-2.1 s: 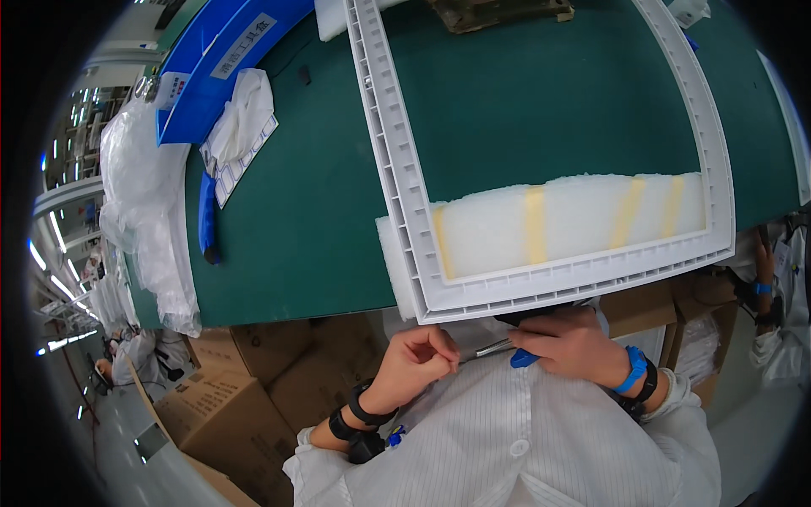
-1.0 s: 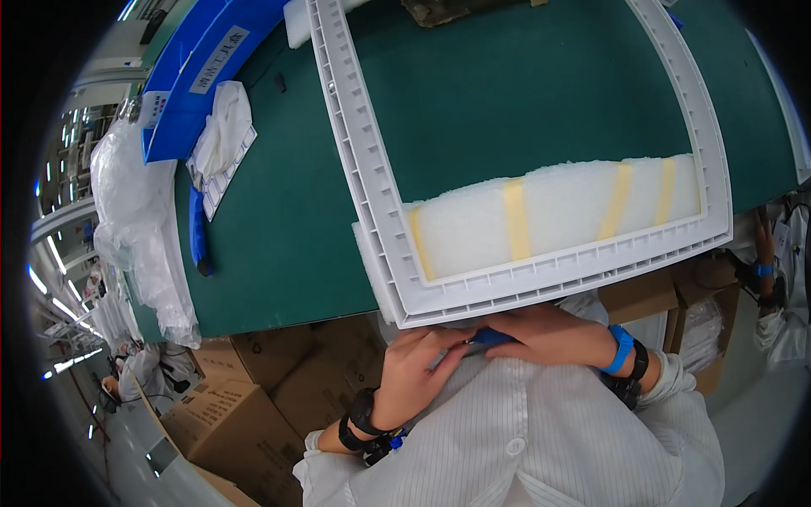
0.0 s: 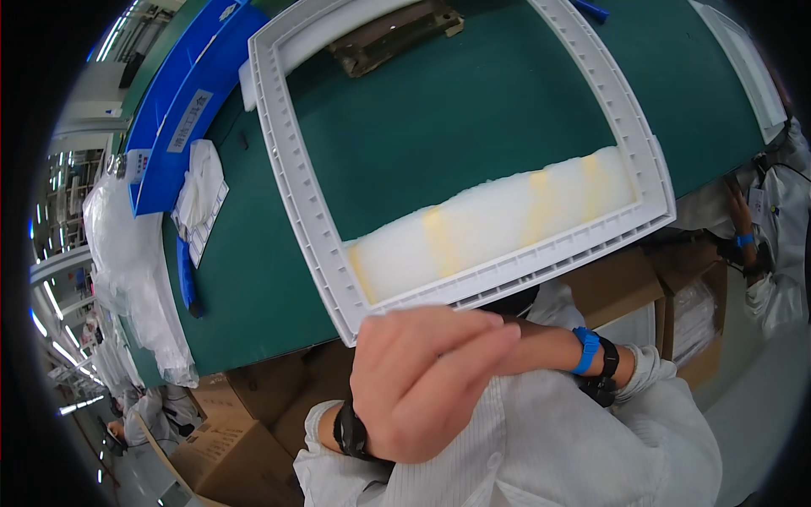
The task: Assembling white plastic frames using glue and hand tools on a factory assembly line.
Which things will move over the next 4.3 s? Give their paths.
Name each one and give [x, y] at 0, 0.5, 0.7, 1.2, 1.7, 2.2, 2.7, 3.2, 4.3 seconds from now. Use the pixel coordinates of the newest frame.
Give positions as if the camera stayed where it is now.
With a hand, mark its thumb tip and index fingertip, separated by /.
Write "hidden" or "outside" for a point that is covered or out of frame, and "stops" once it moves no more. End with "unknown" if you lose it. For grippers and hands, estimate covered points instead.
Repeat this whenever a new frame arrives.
blue pen-shaped tool: [456, 356] [449, 359] [457, 358] [478, 355] [472, 343] [465, 344] [458, 342] [463, 343] [495, 353]
left hand: [483, 353]/[502, 351] [494, 298]/[512, 286] [490, 304]/[515, 287] [471, 311]/[496, 287] [441, 399]/[439, 404] [410, 376]/[414, 362] [406, 370]/[413, 357] [414, 369]/[417, 355] [392, 416]/[394, 412]
right hand: [466, 370]/[448, 349] [461, 365]/[458, 349] [460, 365]/[459, 348] [467, 368]/[463, 347] [473, 352]/[464, 337] [460, 355]/[450, 340] [457, 353]/[437, 328] [465, 353]/[438, 322] [488, 350]/[479, 341]

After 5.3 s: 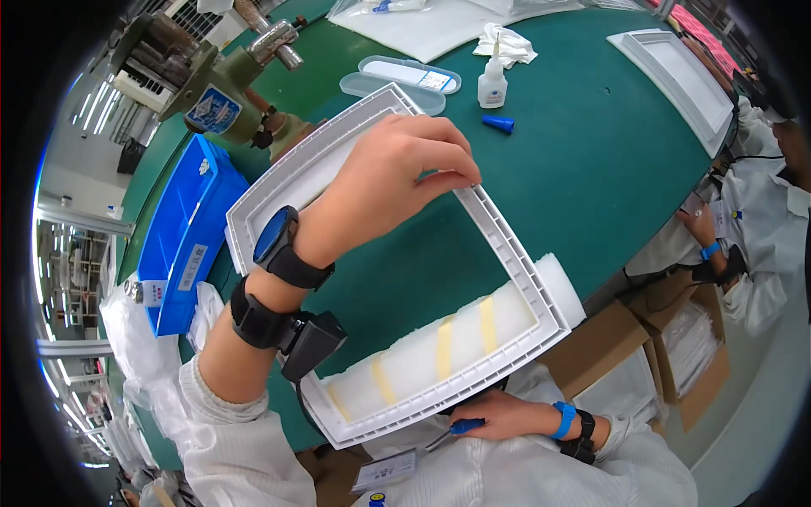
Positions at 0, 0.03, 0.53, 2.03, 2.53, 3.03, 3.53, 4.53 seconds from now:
blue pen-shaped tool: [468, 426] [467, 425] [466, 423] [509, 163] [512, 168] [344, 303] [365, 308] [403, 341]
left hand: [459, 179]/[468, 173] [459, 181]/[468, 174] [440, 192]/[469, 183] [252, 302]/[257, 291] [275, 308]/[281, 301] [280, 307]/[285, 297] stops
right hand: [458, 434]/[451, 424] [458, 434]/[451, 424] [457, 431]/[450, 421] [524, 175]/[509, 154] [529, 177]/[500, 159] [380, 298]/[354, 254] [420, 316]/[402, 331] [445, 320]/[433, 310]

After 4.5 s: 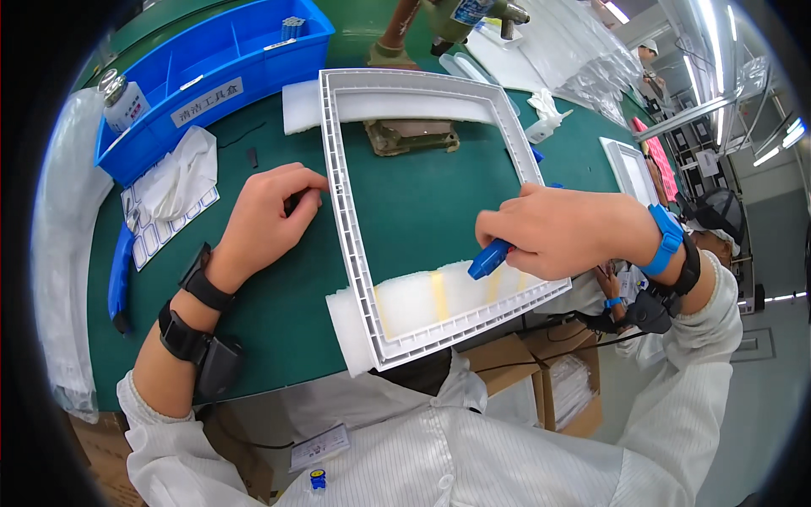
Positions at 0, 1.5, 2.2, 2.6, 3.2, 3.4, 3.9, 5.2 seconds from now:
blue pen-shaped tool: [495, 253] [394, 180] [462, 140] [449, 129] [417, 207] stops
white plastic frame: [437, 215] [437, 215] [437, 215] [437, 215] [437, 215] [437, 215] [386, 192] [406, 205]
left hand: [313, 193]/[322, 187] [327, 204]/[331, 195] [326, 199]/[327, 200] [323, 197]/[322, 208] [258, 164]/[252, 158] [250, 162]/[253, 154] [415, 86]/[409, 78] [393, 63]/[388, 61]
right hand: [519, 250]/[503, 244] [403, 193]/[389, 177] [450, 110]/[446, 123] [435, 99]/[431, 114] [422, 174]/[428, 160] outside outside outside

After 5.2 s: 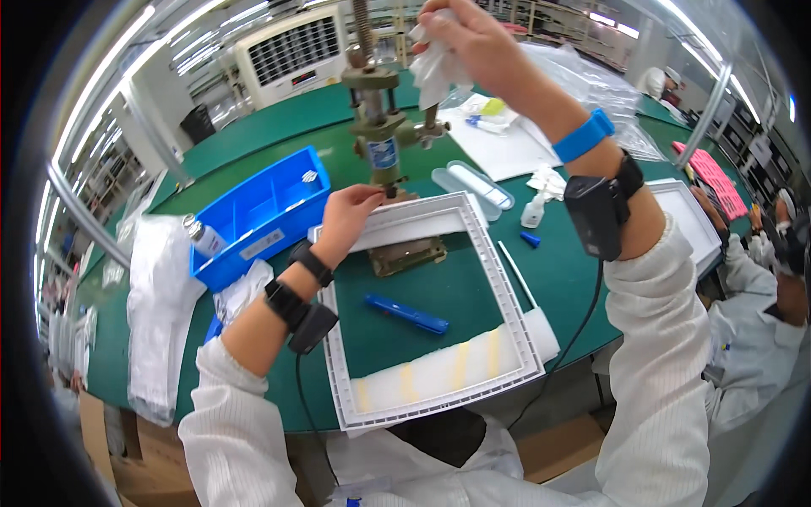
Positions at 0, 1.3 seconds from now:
cloth-wrapped press lever: [437, 66] [430, 82]
right hand: [421, 18]/[410, 17] [392, 16]/[388, 20]

